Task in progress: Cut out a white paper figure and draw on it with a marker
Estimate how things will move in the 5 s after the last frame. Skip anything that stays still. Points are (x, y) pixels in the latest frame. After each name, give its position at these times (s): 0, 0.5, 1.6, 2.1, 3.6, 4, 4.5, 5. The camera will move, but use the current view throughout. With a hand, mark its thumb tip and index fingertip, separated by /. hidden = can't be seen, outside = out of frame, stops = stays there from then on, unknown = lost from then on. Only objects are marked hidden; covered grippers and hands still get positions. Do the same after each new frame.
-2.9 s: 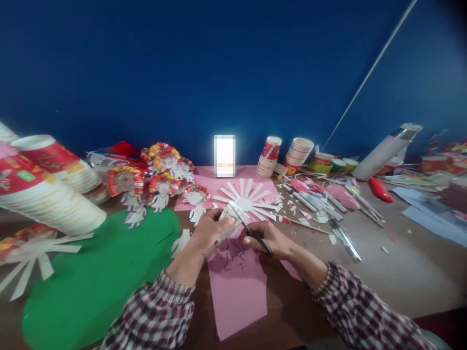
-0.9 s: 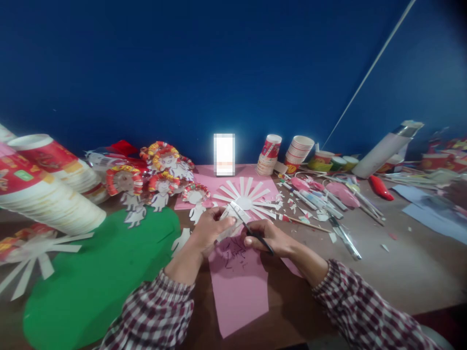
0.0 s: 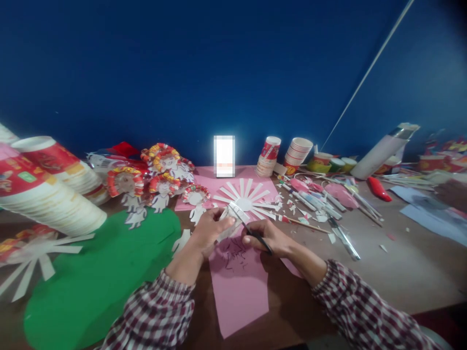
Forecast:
white paper figure cutout: (232, 219) (235, 223) (237, 225) stops

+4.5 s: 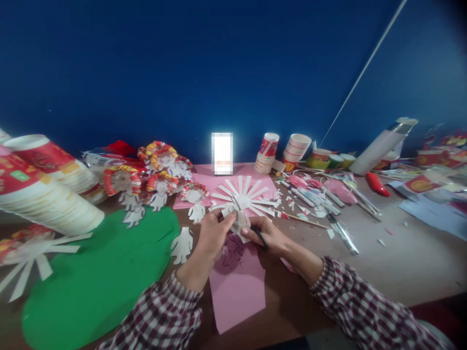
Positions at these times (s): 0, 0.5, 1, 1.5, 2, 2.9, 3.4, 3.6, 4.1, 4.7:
right hand: (239, 236)/(246, 238) (240, 235)/(245, 237) (241, 235)/(247, 238) (239, 236)/(246, 239) (243, 234)/(246, 237) (249, 232)/(245, 241) (246, 231)/(246, 240) (243, 233)/(244, 239) (239, 240)/(240, 240) (241, 240)/(249, 239)

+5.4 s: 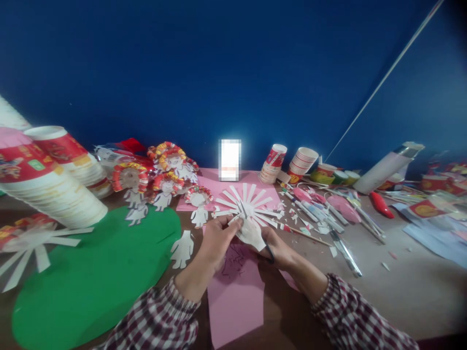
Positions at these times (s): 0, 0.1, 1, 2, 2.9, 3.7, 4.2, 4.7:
right hand: (246, 252)/(254, 250) (246, 250)/(253, 251) (246, 249)/(246, 248) (244, 246)/(250, 245) (247, 248)/(249, 241) (245, 247)/(252, 246) (244, 246)/(251, 245) unknown

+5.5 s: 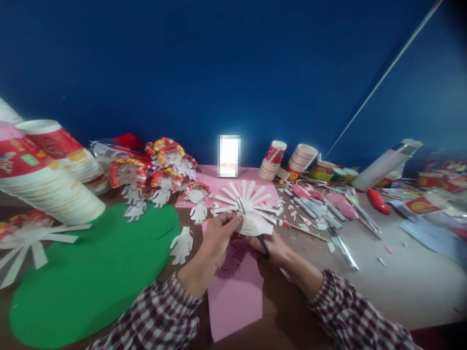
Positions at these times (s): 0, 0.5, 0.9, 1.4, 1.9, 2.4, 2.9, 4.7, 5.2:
white paper figure cutout: (255, 225) (255, 225) (256, 224) (255, 226) (250, 226) (240, 217) (230, 223) (232, 225) (235, 226)
black-handled scissors: (260, 238) (260, 238) (260, 239) (259, 240) (257, 239) (258, 217) (261, 216) (253, 222) (250, 227)
left hand: (247, 216)/(241, 223) (247, 216)/(241, 222) (248, 216)/(242, 222) (247, 216)/(241, 221) (242, 214)/(235, 217) (232, 209)/(227, 209) (233, 209)/(226, 207) (238, 213)/(233, 215) (238, 215)/(235, 216)
right hand: (241, 238)/(240, 232) (242, 241)/(249, 238) (243, 241)/(242, 236) (246, 242)/(252, 241) (244, 242)/(252, 244) (249, 225)/(250, 226) (251, 221)/(250, 222) (243, 228)/(243, 226) (243, 237)/(243, 236)

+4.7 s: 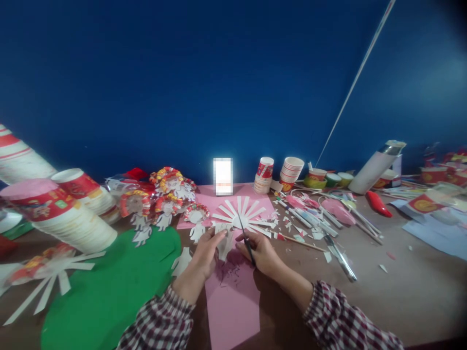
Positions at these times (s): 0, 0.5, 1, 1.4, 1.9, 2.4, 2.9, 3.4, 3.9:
right hand: (235, 245)/(237, 243) (236, 254)/(237, 253) (238, 255)/(236, 254) (238, 255)/(236, 254) (239, 257)/(235, 255) (239, 255)/(237, 255) (238, 255)/(239, 256) (235, 258)/(235, 255) (233, 257)/(233, 254)

